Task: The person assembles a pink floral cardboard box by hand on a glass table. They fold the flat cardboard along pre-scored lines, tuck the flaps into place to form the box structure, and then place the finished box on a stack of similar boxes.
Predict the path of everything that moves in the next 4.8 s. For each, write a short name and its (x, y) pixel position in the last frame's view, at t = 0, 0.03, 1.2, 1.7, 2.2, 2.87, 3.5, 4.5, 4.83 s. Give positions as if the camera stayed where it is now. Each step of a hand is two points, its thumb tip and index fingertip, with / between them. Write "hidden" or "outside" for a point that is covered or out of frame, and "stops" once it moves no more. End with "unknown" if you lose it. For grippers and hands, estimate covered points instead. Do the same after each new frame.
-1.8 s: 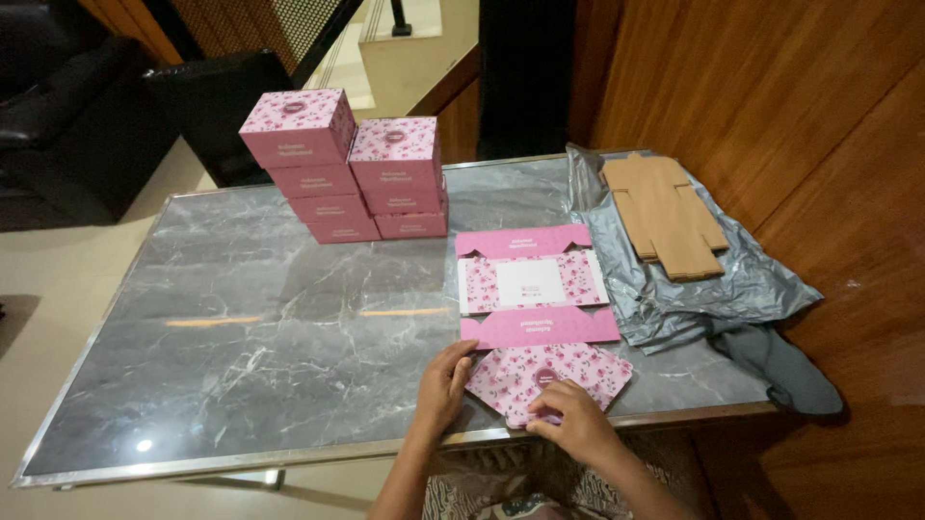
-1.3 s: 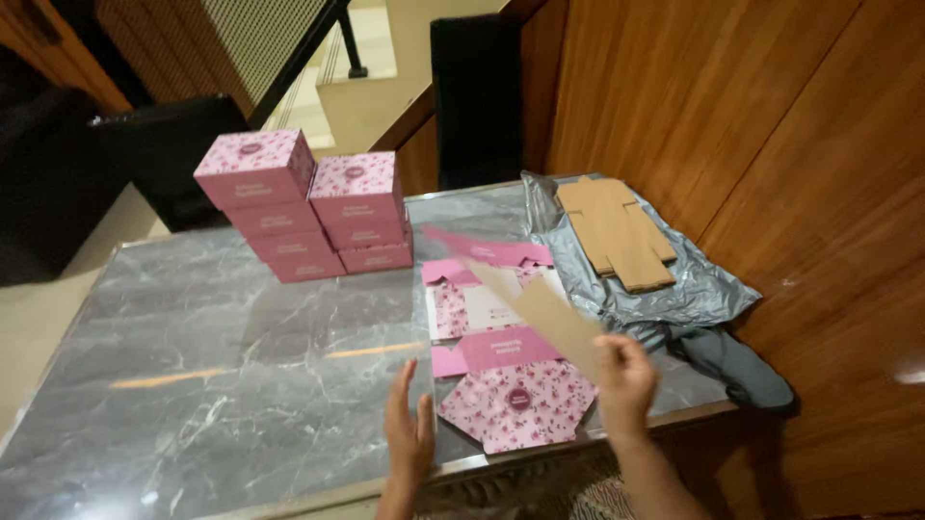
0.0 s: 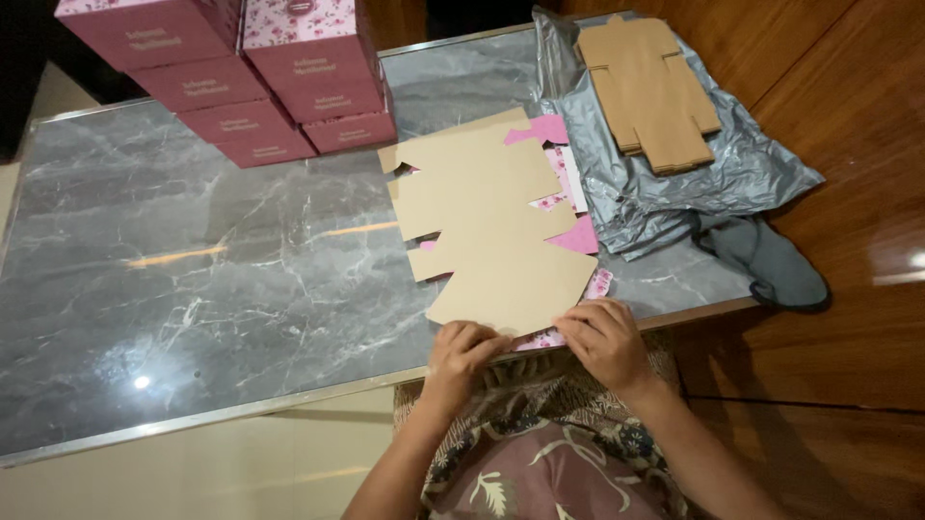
pink floral cardboard box blank: (488, 224) (488, 223) (464, 215) (501, 219) (515, 237) (521, 232) (514, 228) (520, 224) (522, 229)
left hand: (491, 363)/(503, 341) (490, 358)/(502, 338) (476, 323)/(487, 311) (476, 349)/(489, 332) (478, 366)/(497, 345) (502, 354)/(503, 344) (503, 338)/(495, 332) (519, 396)/(513, 326) (507, 381)/(494, 318)
right hand: (560, 331)/(559, 320) (561, 330)/(557, 321) (560, 259)/(570, 226) (582, 318)/(574, 309) (565, 352)/(565, 342) (562, 350)/(562, 343) (555, 335)/(560, 337) (510, 384)/(515, 325) (576, 359)/(603, 305)

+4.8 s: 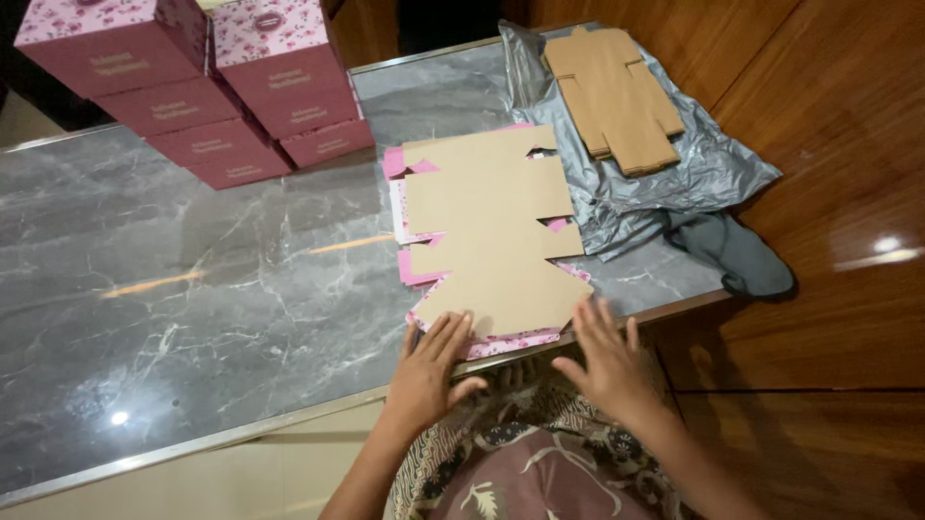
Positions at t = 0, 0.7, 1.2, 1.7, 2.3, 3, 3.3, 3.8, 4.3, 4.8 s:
pink floral cardboard box blank: (494, 231) (483, 242) (486, 247) (485, 259) (482, 246) (478, 246) (479, 241) (481, 238) (485, 243) (483, 267)
left hand: (488, 383)/(471, 320) (519, 319)/(523, 303) (514, 324)/(521, 297) (429, 329)/(450, 307) (446, 318)/(442, 313) (444, 303)/(404, 261) (505, 355)/(481, 288) (505, 371)/(475, 295) (447, 306)/(385, 257) (424, 360)/(451, 351)
right hand: (555, 356)/(578, 301) (594, 309)/(629, 272) (599, 336)/(567, 308) (583, 332)/(577, 328) (553, 254)/(560, 240) (491, 329)/(476, 278) (490, 331)/(478, 269) (494, 338)/(501, 281) (557, 283)/(600, 222) (583, 269)/(564, 277)

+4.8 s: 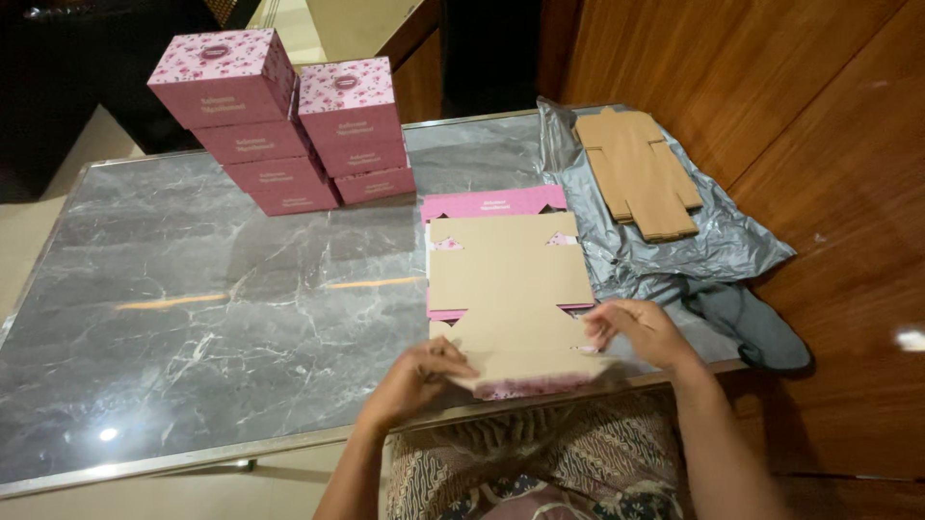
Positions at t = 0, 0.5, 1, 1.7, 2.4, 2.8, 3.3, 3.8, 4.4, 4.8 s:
pink floral cardboard box blank: (512, 302) (514, 299) (514, 313) (513, 328) (518, 350) (520, 347) (519, 347) (517, 343) (508, 337) (500, 296)
left hand: (449, 384)/(475, 377) (444, 364)/(470, 357) (500, 376)/(508, 335) (512, 371)/(511, 331) (450, 364)/(452, 334) (522, 365)/(515, 308) (526, 363)/(514, 300) (510, 352)/(484, 293) (406, 337)/(405, 305) (469, 380)/(416, 339)
right hand: (605, 312)/(586, 319) (521, 259)/(519, 215) (510, 249)/(510, 213) (527, 257)/(527, 244) (545, 398)/(534, 390) (545, 400)/(531, 389) (524, 337)/(528, 286) (536, 327)/(546, 282) (558, 392)/(538, 362) (554, 335)/(551, 328)

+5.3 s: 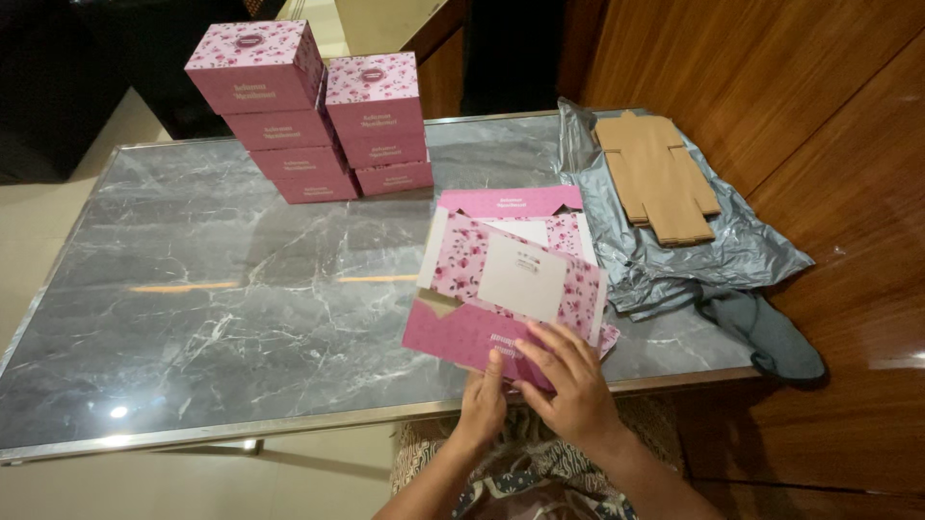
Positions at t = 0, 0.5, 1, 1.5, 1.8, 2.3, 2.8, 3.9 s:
pink floral cardboard box blank: (506, 300) (522, 298) (562, 296) (535, 285) (520, 288) (520, 279) (524, 270) (522, 268)
left hand: (495, 355)/(523, 363) (500, 349)/(517, 346) (481, 285)/(478, 270) (504, 385)/(531, 351) (479, 390)/(503, 361) (477, 379)/(490, 358) (516, 373)/(531, 343) (528, 391)/(508, 319)
right hand: (517, 385)/(523, 343) (552, 356)/(549, 344) (639, 341)/(630, 335) (585, 395)/(599, 372) (578, 391)/(574, 355) (576, 383)/(563, 357) (560, 334)/(561, 325) (533, 385)/(536, 331)

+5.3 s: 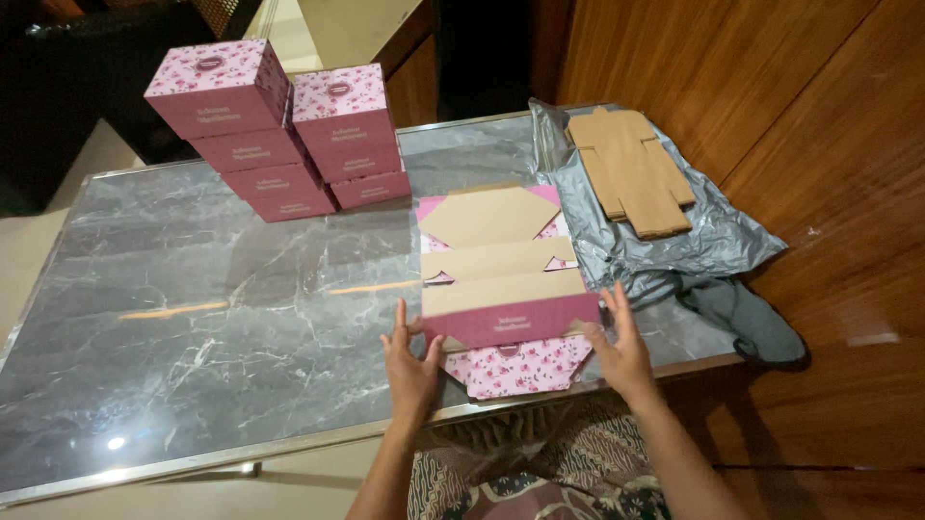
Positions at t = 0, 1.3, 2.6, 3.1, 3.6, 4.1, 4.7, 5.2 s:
pink floral cardboard box blank: (502, 269) (508, 286) (499, 288) (498, 287) (498, 287) (498, 287) (506, 285) (507, 285)
left hand: (443, 343)/(402, 303) (569, 414)/(561, 355) (465, 431)/(408, 399) (461, 398)/(408, 369) (537, 412)/(501, 350) (542, 422)/(514, 351) (566, 437)/(548, 353) (451, 337)/(427, 308)
right hand: (593, 321)/(620, 284) (583, 372)/(602, 333) (520, 396)/(548, 347) (491, 424)/(493, 367) (502, 426)/(488, 370) (515, 417)/(509, 394) (542, 402)/(539, 366) (622, 321)/(625, 298)

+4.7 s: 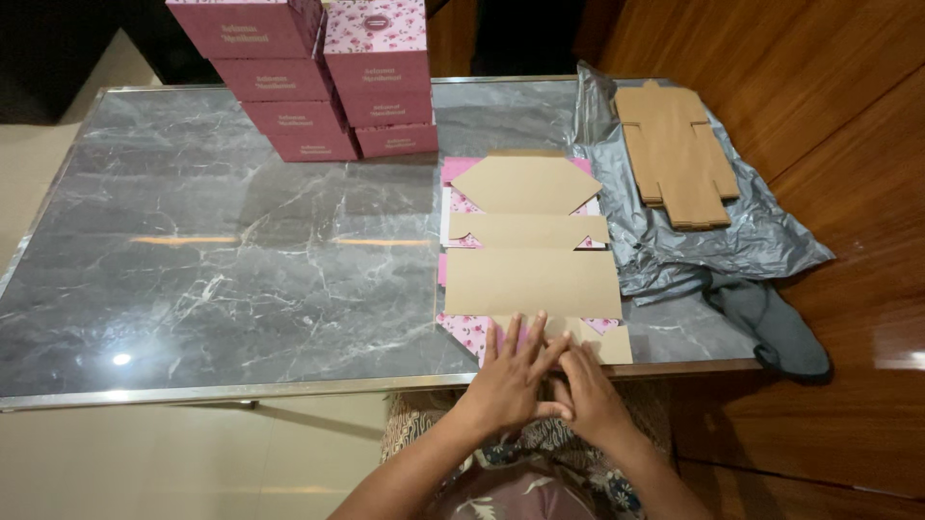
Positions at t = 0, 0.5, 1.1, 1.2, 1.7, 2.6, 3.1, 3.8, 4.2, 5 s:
left hand: (572, 419)/(564, 333) (467, 304)/(443, 272) (564, 334)/(565, 283) (570, 334)/(571, 284) (576, 329)/(579, 281) (545, 278)/(550, 240) (452, 299)/(416, 260) (420, 282)/(433, 268) (433, 280)/(446, 258) (545, 277)/(522, 232)
right hand: (549, 380)/(551, 344) (645, 310)/(651, 286) (637, 291)/(638, 270) (645, 290)/(637, 272) (630, 285)/(610, 263) (555, 295)/(560, 251) (546, 306)/(538, 269) (520, 338)/(494, 290) (491, 327)/(489, 292) (521, 338)/(513, 307)

